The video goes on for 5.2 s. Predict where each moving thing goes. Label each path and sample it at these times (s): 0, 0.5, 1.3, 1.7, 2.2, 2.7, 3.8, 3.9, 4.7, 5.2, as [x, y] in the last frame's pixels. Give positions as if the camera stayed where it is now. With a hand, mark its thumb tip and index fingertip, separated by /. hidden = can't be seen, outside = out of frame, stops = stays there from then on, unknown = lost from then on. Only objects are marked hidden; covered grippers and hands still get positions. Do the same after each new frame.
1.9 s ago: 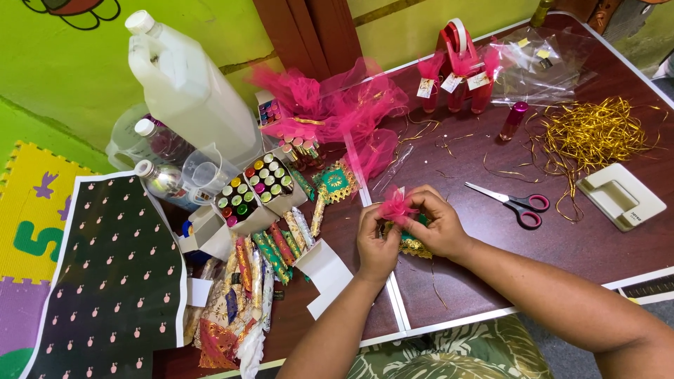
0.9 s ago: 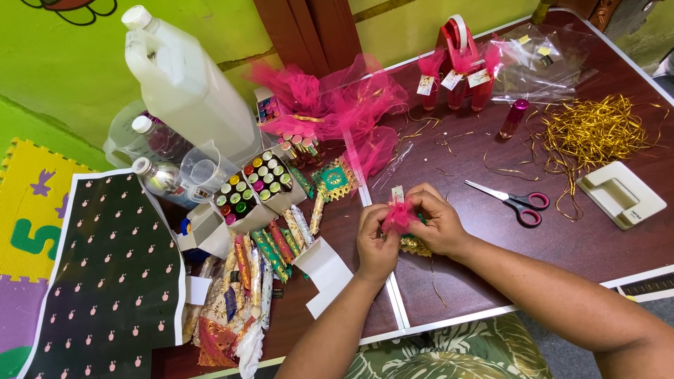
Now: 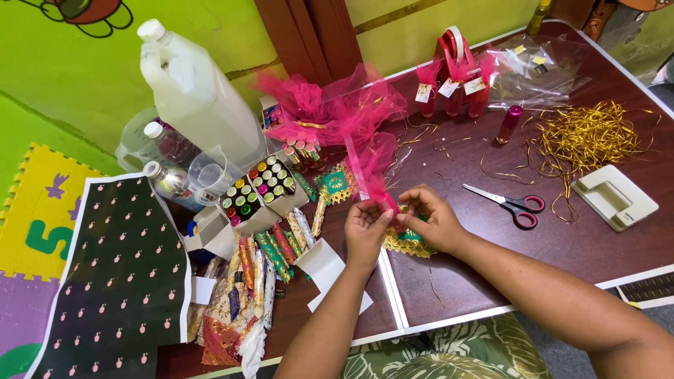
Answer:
left hand: [394, 211]/[378, 203] [403, 215]/[386, 203] [390, 213]/[370, 197] [370, 209]/[373, 219] [389, 213]/[388, 221] [395, 222]/[380, 211] [379, 213]/[384, 219] [376, 213]/[382, 217] [368, 207]/[372, 201] [373, 210]/[371, 201]

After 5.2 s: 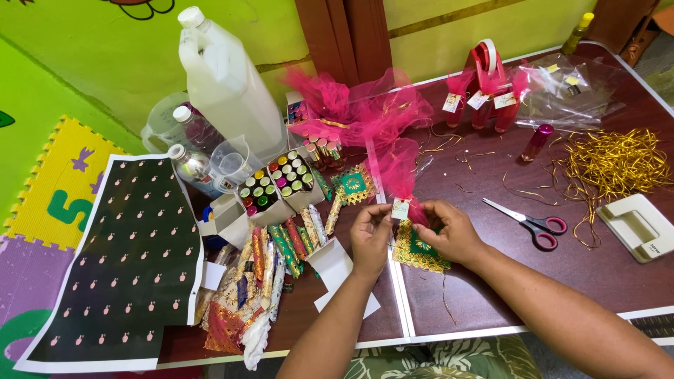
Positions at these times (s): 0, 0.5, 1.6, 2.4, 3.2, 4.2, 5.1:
small bottle wrapped in pink tulle with a white tag: [413, 211] [410, 217] [410, 221] stops
left hand: [393, 215]/[392, 206] [399, 218]/[395, 211] [396, 221]/[396, 220] [396, 215]/[394, 212] [398, 216]/[396, 213] [395, 213]/[388, 216] [393, 217]/[395, 211]
right hand: [415, 227]/[416, 211] [413, 236]/[411, 223] [410, 238]/[408, 223] [411, 240]/[413, 207] [411, 241]/[402, 204] [410, 241]/[402, 204] [409, 237]/[396, 203]

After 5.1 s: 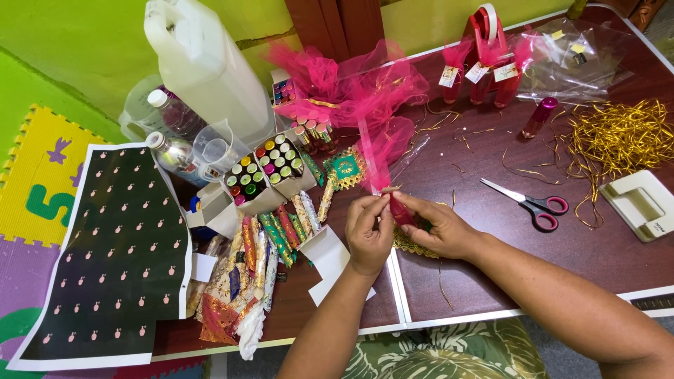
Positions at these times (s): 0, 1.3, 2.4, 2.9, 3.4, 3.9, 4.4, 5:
small bottle wrapped in pink tulle with a white tag: [398, 208] [397, 210] [393, 207] [390, 207] [390, 208] [391, 208] [387, 205] [383, 204]
left hand: [386, 204]/[388, 198] [379, 205]/[384, 200] [378, 212]/[361, 198] [375, 215]/[352, 190] [372, 215]/[353, 187] [370, 214]/[362, 208] [372, 217]/[361, 206] [380, 215]/[362, 201]
right hand: [403, 224]/[389, 190] [401, 227]/[386, 194] [404, 224]/[394, 197] [404, 223]/[392, 195] [404, 224]/[395, 194] [405, 224]/[398, 190] [405, 225]/[390, 210] [405, 228]/[387, 206]

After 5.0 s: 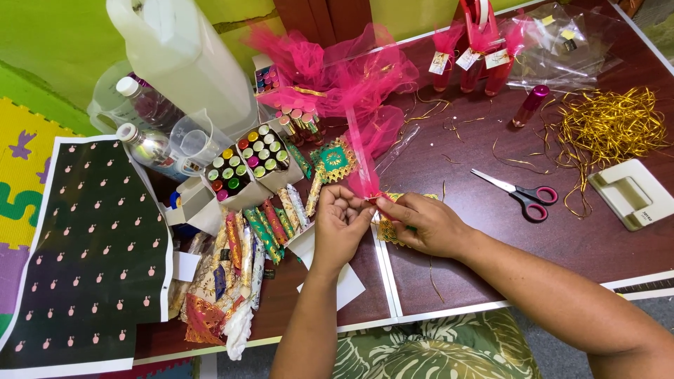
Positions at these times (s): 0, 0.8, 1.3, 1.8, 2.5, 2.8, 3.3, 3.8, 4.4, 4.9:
small bottle wrapped in pink tulle with a white tag: [374, 197] [371, 199] [376, 202] [380, 204] [384, 204] [383, 203] [383, 204] [386, 207] [390, 204] [391, 204]
left hand: [371, 209]/[352, 195] [371, 210]/[348, 185] [369, 211]/[346, 186] [362, 215]/[346, 185] [365, 214]/[351, 187] [364, 211]/[351, 186] [367, 207]/[350, 181] [380, 210]/[371, 187] [384, 211]/[363, 175] [385, 215]/[368, 178]
right hand: [397, 221]/[378, 200] [396, 222]/[378, 202] [397, 221]/[377, 209] [394, 220]/[396, 198] [397, 216]/[395, 191] [398, 217]/[394, 189] [398, 219]/[395, 191] [397, 221]/[394, 188] [397, 228]/[394, 189] [411, 212]/[403, 212]

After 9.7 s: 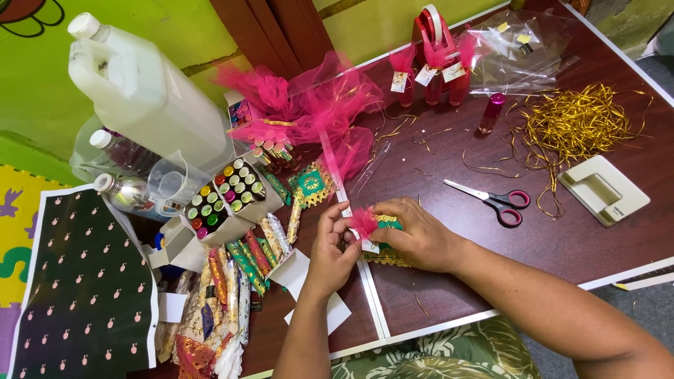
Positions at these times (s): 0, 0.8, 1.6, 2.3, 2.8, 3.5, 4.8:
right hand: [384, 231]/[373, 236] [386, 230]/[373, 236] [389, 232]/[388, 239] [382, 233]/[380, 236] [381, 234]/[383, 235] [386, 235]/[384, 236] [386, 265]/[384, 263]

